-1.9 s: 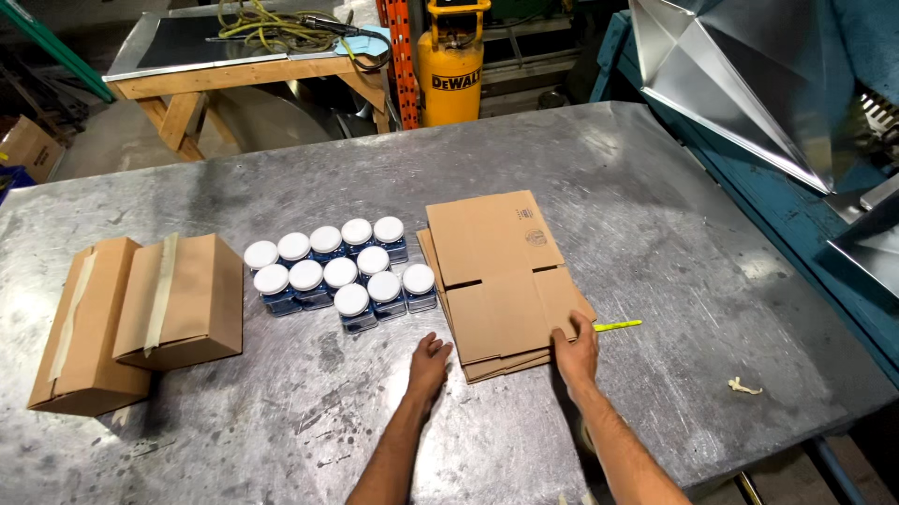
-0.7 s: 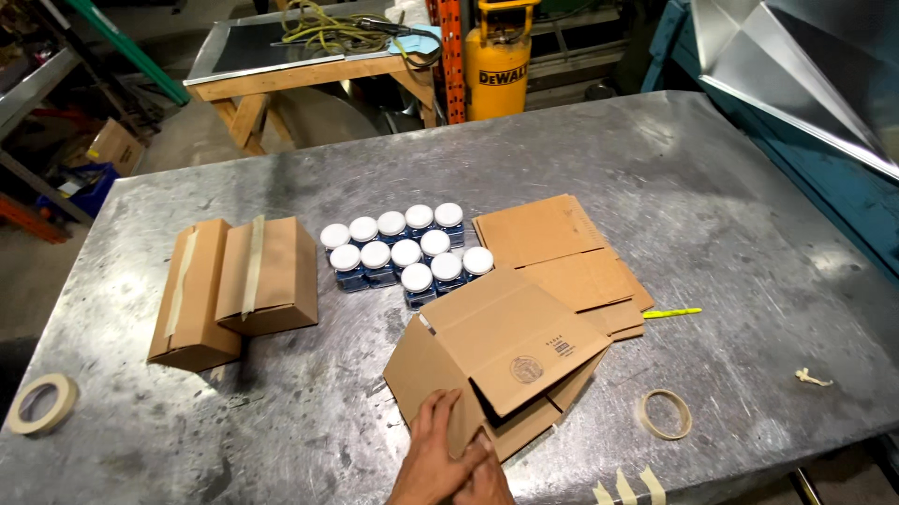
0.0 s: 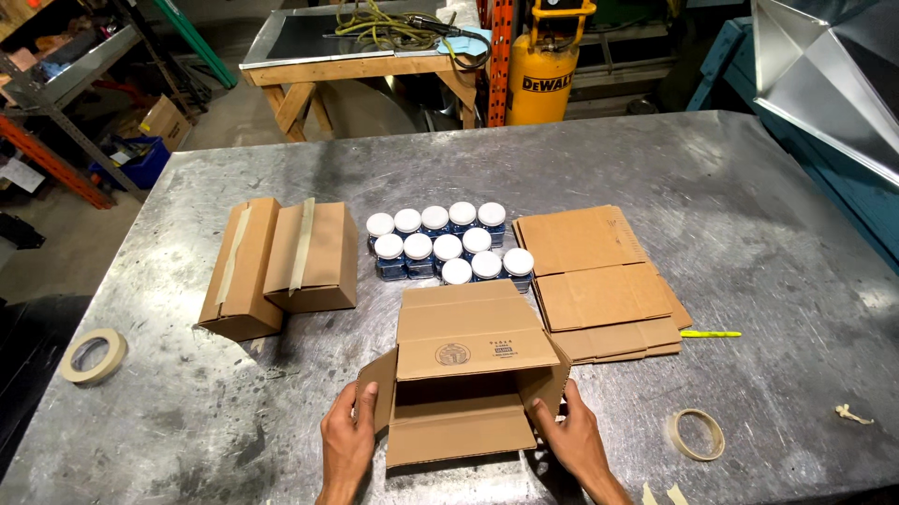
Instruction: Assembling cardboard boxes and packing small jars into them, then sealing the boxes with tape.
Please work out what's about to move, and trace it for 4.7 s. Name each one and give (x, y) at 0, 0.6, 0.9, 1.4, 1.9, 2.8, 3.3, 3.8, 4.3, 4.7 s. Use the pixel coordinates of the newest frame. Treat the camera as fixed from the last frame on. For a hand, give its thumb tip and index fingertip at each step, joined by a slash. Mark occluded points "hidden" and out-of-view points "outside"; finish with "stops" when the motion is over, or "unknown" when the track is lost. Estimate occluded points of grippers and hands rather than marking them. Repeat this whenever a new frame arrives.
cardboard box with printed logo: (466, 376) (441, 359) (442, 355) (447, 356) (448, 353) (444, 358) stops
left hand: (371, 389)/(372, 402) (344, 342)/(343, 333) (344, 342)/(335, 341) (362, 349)/(356, 347) (409, 382)/(413, 362) (408, 380)/(379, 296) (404, 369)/(399, 347) (402, 363)/(403, 343) (390, 355)/(395, 336) (392, 354)/(373, 333)
right hand: (535, 401)/(548, 392) (533, 340)/(538, 319) (540, 338)/(540, 314) (524, 361)/(535, 328) (511, 365)/(522, 327) (511, 380)/(527, 326) (507, 374)/(504, 342) (506, 353)/(508, 337) (511, 365)/(508, 337) (508, 370)/(510, 338)

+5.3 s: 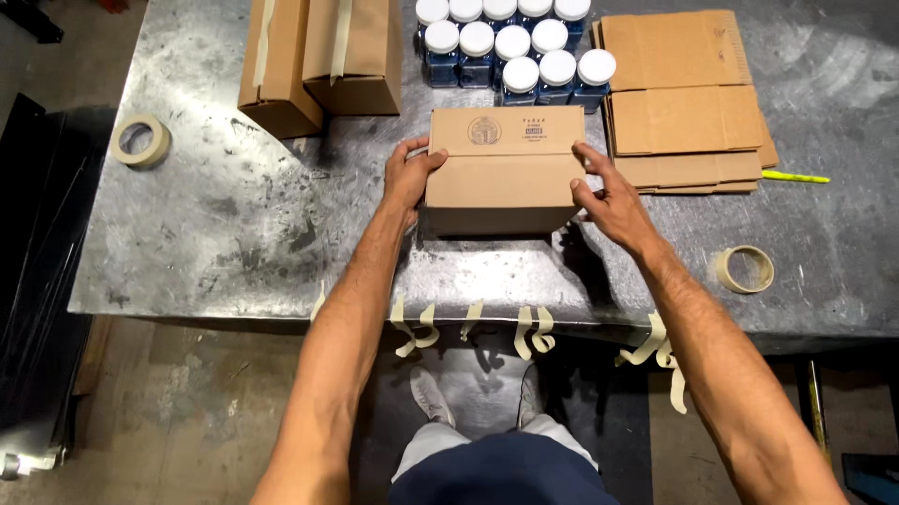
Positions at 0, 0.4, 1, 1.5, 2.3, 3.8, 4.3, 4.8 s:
masking tape strip: (400, 317) (400, 317) (400, 317) (400, 317) (392, 323) (345, 396) (417, 350) (481, 182)
left hand: (446, 153)/(430, 142) (443, 150)/(432, 146) (365, 271)/(371, 295) (395, 337)/(395, 350) (388, 351)/(388, 347) (332, 436)/(329, 427) (403, 332)/(417, 332) (449, 156)/(447, 150)

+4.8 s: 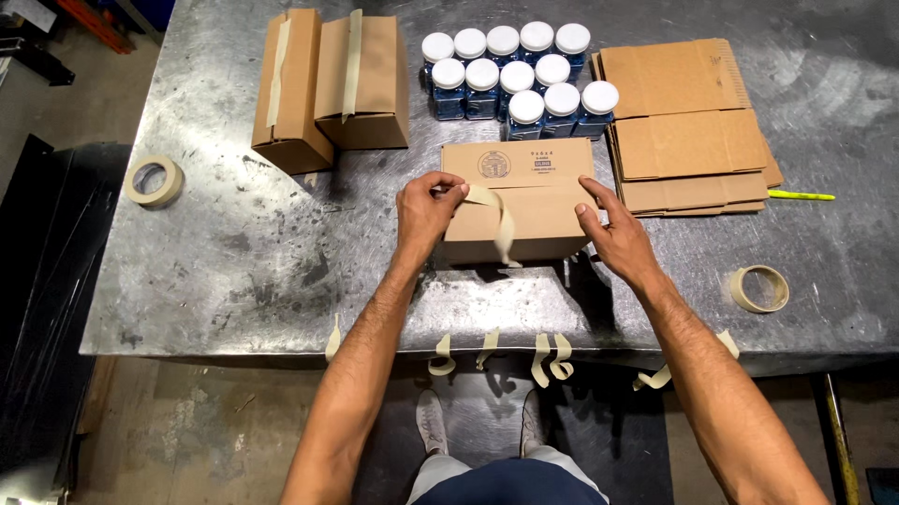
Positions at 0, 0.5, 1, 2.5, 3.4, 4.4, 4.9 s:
masking tape strip: (501, 217) (490, 213) (488, 213) (523, 187) (518, 186) (523, 179) (516, 183)
left hand: (465, 190)/(462, 184) (454, 186)/(448, 181) (447, 184)/(430, 172) (453, 184)/(437, 182) (443, 188)/(443, 195) (443, 185)/(438, 169) (479, 215)/(467, 186)
right hand: (580, 207)/(581, 179) (580, 205)/(581, 177) (583, 203)/(590, 173) (606, 191)/(606, 185) (592, 179)/(599, 180) (488, 221)/(476, 188) (541, 210)/(578, 179)

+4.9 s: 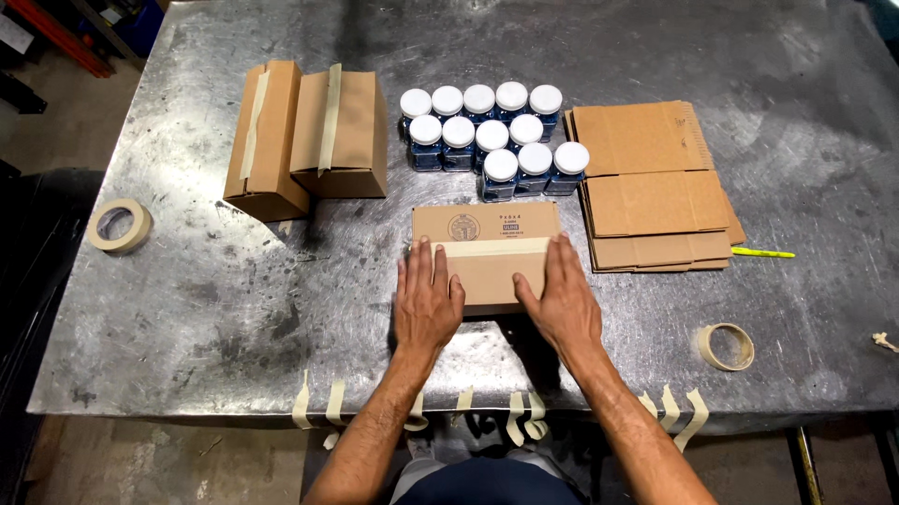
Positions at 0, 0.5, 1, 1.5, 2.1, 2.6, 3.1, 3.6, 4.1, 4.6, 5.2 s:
cardboard box with printed logo: (486, 257) (488, 256) (489, 251) (497, 264) (499, 273) (485, 280) (487, 274) (486, 280) (483, 276) (484, 267) (482, 281)
small blue jar with white lid: (499, 174) (499, 174) (499, 174) (499, 174) (499, 174) (499, 174) (499, 174) (499, 174) (499, 174) (502, 172) (487, 249)
left hand: (453, 276)/(441, 248) (448, 274)/(410, 250) (412, 212)/(419, 217) (405, 262)/(408, 228) (437, 293)/(417, 249) (404, 301)/(411, 281) (449, 360)/(415, 274) (448, 363)/(413, 284) (462, 196)/(454, 193) (515, 182)/(489, 157) (503, 273)/(475, 242)
right hand: (514, 275)/(551, 241) (538, 273)/(560, 255) (591, 212)/(561, 224) (608, 239)/(571, 232) (562, 282)/(574, 248) (579, 287)/(573, 264) (547, 251)/(548, 215) (547, 239)/(538, 219) stops

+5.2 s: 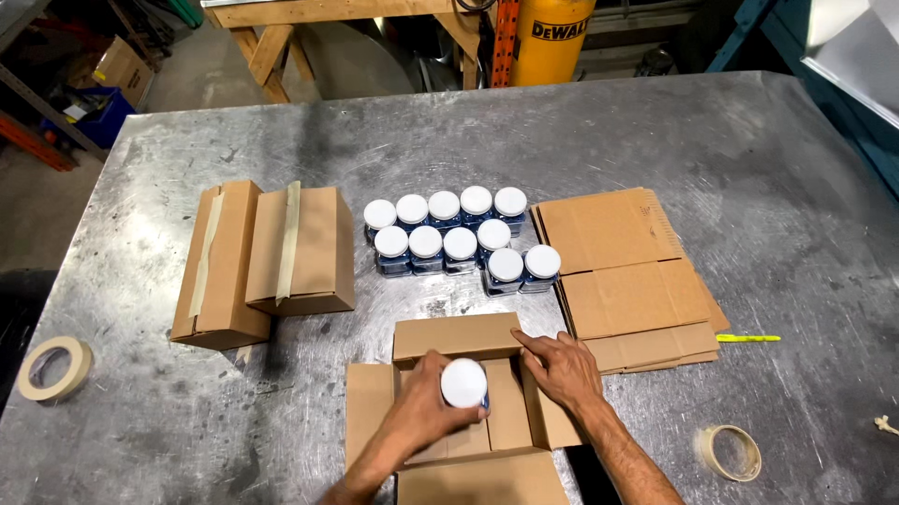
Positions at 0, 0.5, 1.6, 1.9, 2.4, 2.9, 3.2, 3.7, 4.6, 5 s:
small blue jar with white lid: (465, 387) (468, 408) (468, 411) (468, 411) (468, 411) (468, 411) hidden hidden hidden hidden
left hand: (484, 415)/(451, 375) (484, 434)/(445, 362) (381, 418)/(390, 395) (406, 424)/(411, 393) (424, 412)/(377, 326) (400, 416)/(420, 375) (417, 413)/(420, 372) (436, 429)/(418, 392) (419, 435)/(418, 398) (417, 428)/(416, 392)
right hand: (525, 352)/(514, 329) (527, 354)/(514, 331) (586, 390)/(567, 377) (540, 430)/(528, 416) (539, 440)/(527, 433) (534, 440)/(539, 397) (536, 433)/(534, 397) (535, 428)/(532, 398) (532, 426)/(521, 401) (531, 439)/(516, 413)

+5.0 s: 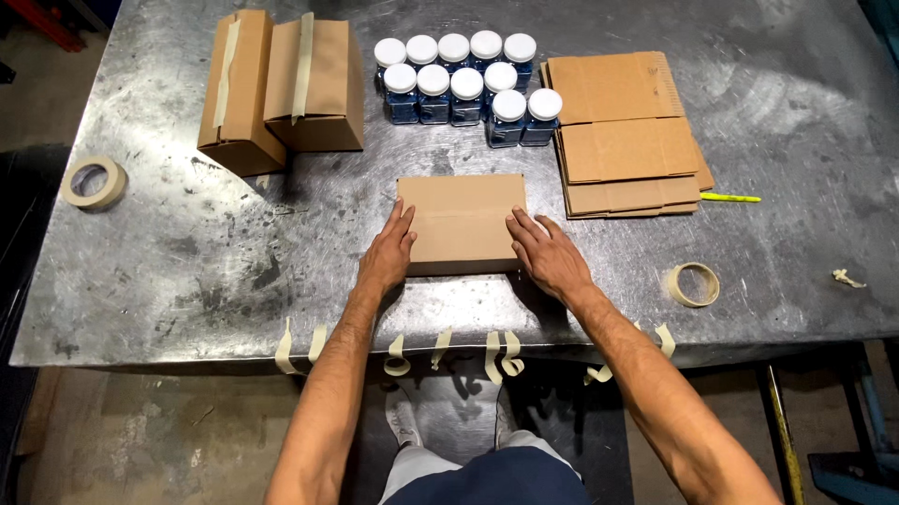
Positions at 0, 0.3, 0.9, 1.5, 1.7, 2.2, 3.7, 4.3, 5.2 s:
masking tape strip: (396, 356) (396, 356) (396, 356) (381, 388) (342, 386) (449, 290) (419, 238) (422, 240) (422, 213)
left hand: (413, 235)/(414, 208) (393, 230)/(391, 208) (396, 363)/(383, 365) (324, 413)/(318, 402) (291, 422)/(281, 413) (420, 269)/(416, 257) (389, 217)/(369, 208) (410, 310)/(398, 287) (459, 238)/(466, 214)

